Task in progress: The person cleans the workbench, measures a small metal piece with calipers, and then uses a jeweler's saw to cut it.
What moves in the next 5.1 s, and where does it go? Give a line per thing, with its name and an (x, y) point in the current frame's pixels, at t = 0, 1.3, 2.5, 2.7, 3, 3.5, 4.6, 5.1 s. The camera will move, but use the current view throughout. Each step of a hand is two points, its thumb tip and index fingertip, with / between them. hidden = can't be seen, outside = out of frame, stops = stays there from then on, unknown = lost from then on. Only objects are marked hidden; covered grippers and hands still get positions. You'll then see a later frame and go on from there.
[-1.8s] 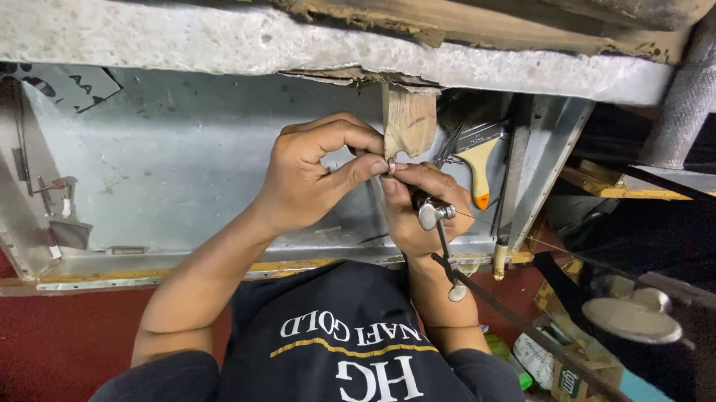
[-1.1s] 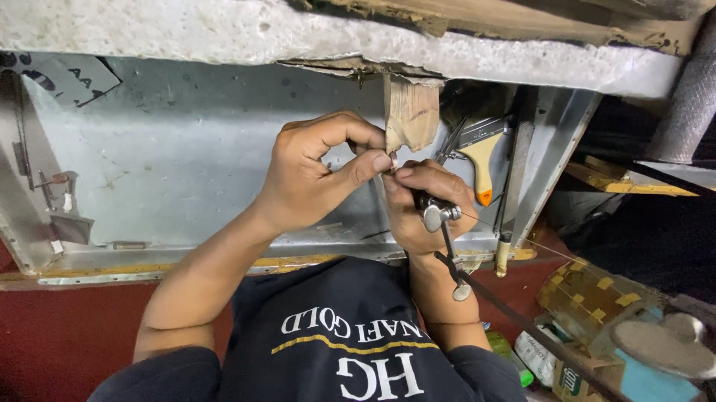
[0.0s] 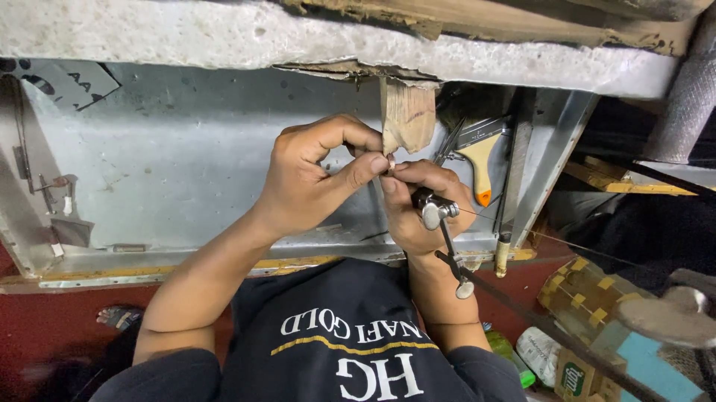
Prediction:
jeweler's saw: (524, 316) (524, 303) (441, 208) (389, 187) (362, 184) (346, 177) (446, 192) (459, 203)
small metal ring: (390, 162) (394, 174) (397, 164) (400, 162) (404, 159) (403, 158) (394, 160) (394, 164)
left hand: (381, 153)/(385, 154) (382, 165)/(380, 158) (394, 174)/(390, 160) (396, 170)/(392, 161) (398, 170)/(391, 163) (401, 169)/(391, 164) (390, 163)/(386, 158) (390, 165)/(384, 162)
right hand: (392, 173)/(408, 169) (391, 180)/(400, 156) (388, 181)/(377, 173) (375, 164)/(377, 167) (381, 174)/(371, 173) (375, 174)/(372, 174) (393, 170)/(380, 173) (394, 174)/(385, 186)

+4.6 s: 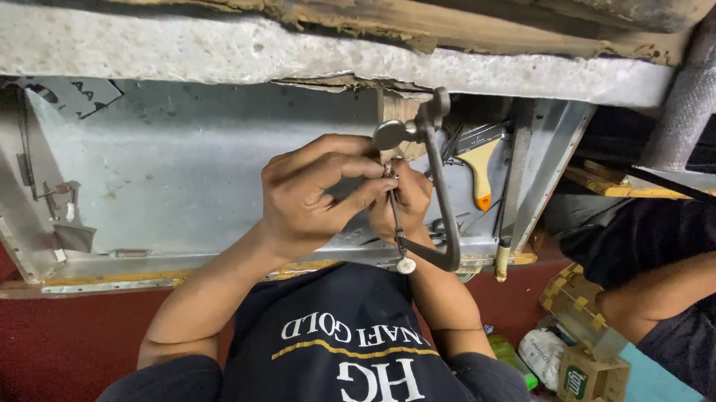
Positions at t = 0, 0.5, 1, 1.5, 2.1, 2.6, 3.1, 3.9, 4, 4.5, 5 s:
jeweler's saw: (442, 199) (455, 210) (469, 232) (465, 232) (467, 237) (467, 236) (463, 236) (467, 239) stops
right hand: (390, 178)/(377, 180) (390, 181)/(382, 193) (386, 178)/(395, 200) (384, 177)/(391, 199) (378, 176)/(363, 177) (373, 175)/(356, 177) (376, 175)/(369, 190) (381, 179)/(390, 198) (383, 178)/(390, 198) (387, 178)/(393, 199) (389, 181)/(388, 195)

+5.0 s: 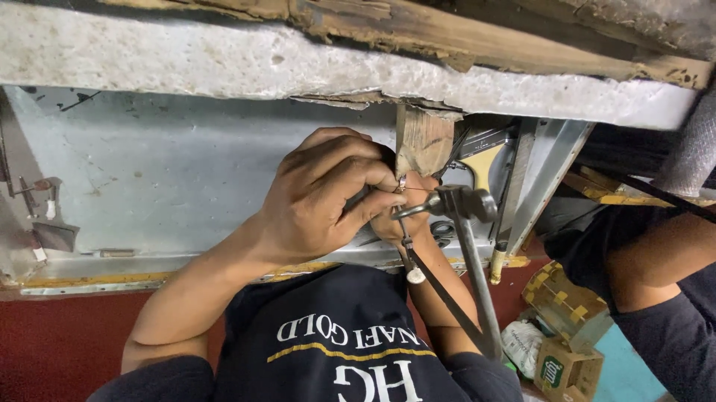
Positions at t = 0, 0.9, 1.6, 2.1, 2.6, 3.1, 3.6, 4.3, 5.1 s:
jeweler's saw: (470, 250) (460, 246) (450, 236) (446, 229) (441, 225) (452, 243) (450, 245) (435, 245) (425, 244)
left hand: (402, 196)/(386, 184) (402, 195)/(386, 184) (395, 187)/(385, 185) (393, 184)/(383, 185) (401, 194)/(383, 183) (394, 190)/(385, 188) stops
right hand: (394, 184)/(391, 197) (384, 179)/(386, 190) (380, 188)/(385, 204) (381, 193)/(387, 215) (388, 199)/(390, 215) (385, 185)/(383, 196) (384, 183)/(387, 203) (386, 185)/(393, 199) (394, 194)/(405, 208)

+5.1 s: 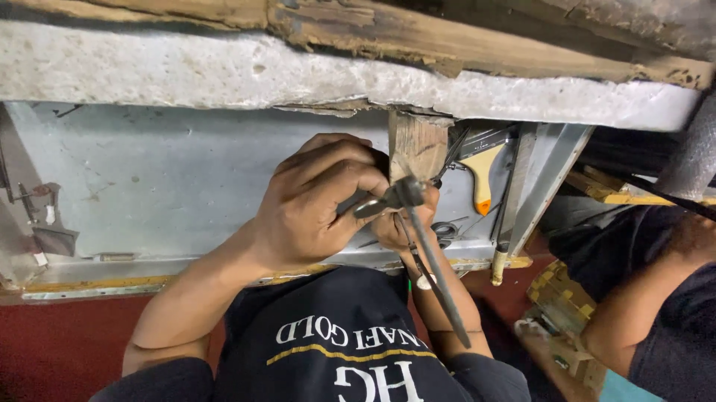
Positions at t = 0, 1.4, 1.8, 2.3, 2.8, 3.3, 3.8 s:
jeweler's saw: (426, 246) (428, 235) (426, 233) (426, 225) (425, 225) (420, 216) (455, 238)
right hand: (395, 196)/(406, 210) (388, 200)/(379, 212) (389, 209)/(389, 198) (390, 206)/(388, 192) (388, 212)/(401, 187) (386, 209)/(392, 180) (397, 197)/(399, 190)

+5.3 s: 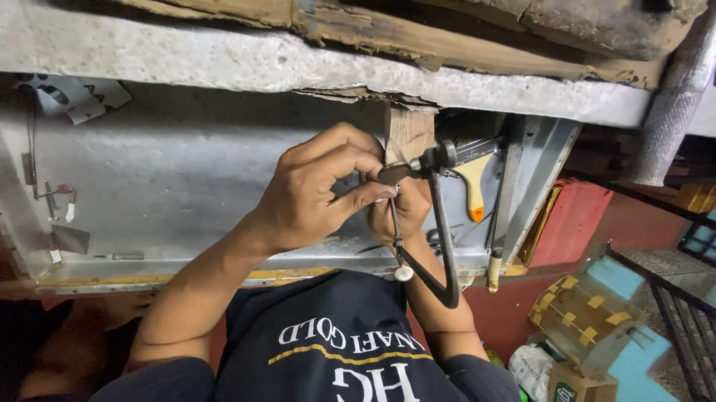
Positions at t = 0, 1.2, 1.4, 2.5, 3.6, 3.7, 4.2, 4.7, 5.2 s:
jeweler's saw: (441, 218) (418, 223) (412, 217) (408, 223) (410, 223) (418, 226) (416, 224) (407, 231) (406, 235)
right hand: (385, 197)/(379, 192) (383, 190)/(390, 206) (385, 197)/(377, 186) (388, 198)/(378, 200) (391, 195)/(378, 203) (395, 187)/(389, 193) (389, 191)/(395, 205) (391, 186)/(383, 190) (385, 189)/(387, 192)

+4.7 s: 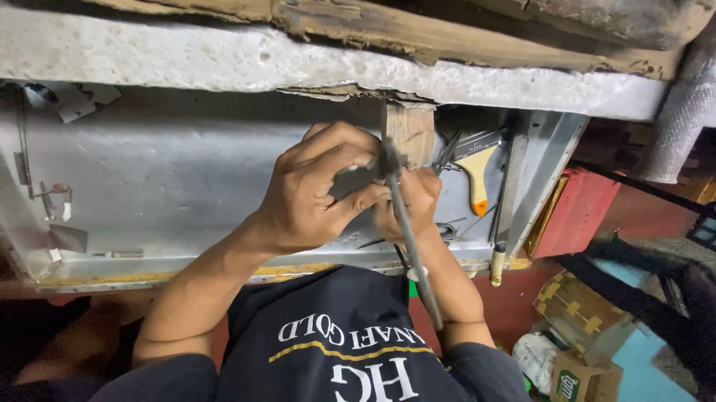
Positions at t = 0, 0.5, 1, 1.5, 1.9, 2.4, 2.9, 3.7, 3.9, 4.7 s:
jeweler's saw: (406, 229) (406, 233) (400, 234) (391, 228) (396, 224) (382, 229) (419, 258) (378, 233) (377, 233) (404, 212)
right hand: (389, 184)/(382, 187) (384, 186)/(386, 189) (383, 189)/(399, 197) (384, 182)/(386, 188) (382, 185)/(381, 184) (385, 189)/(392, 187) (387, 189)/(391, 189) (386, 188)/(401, 196) (386, 184)/(397, 192) (389, 190)/(380, 180)

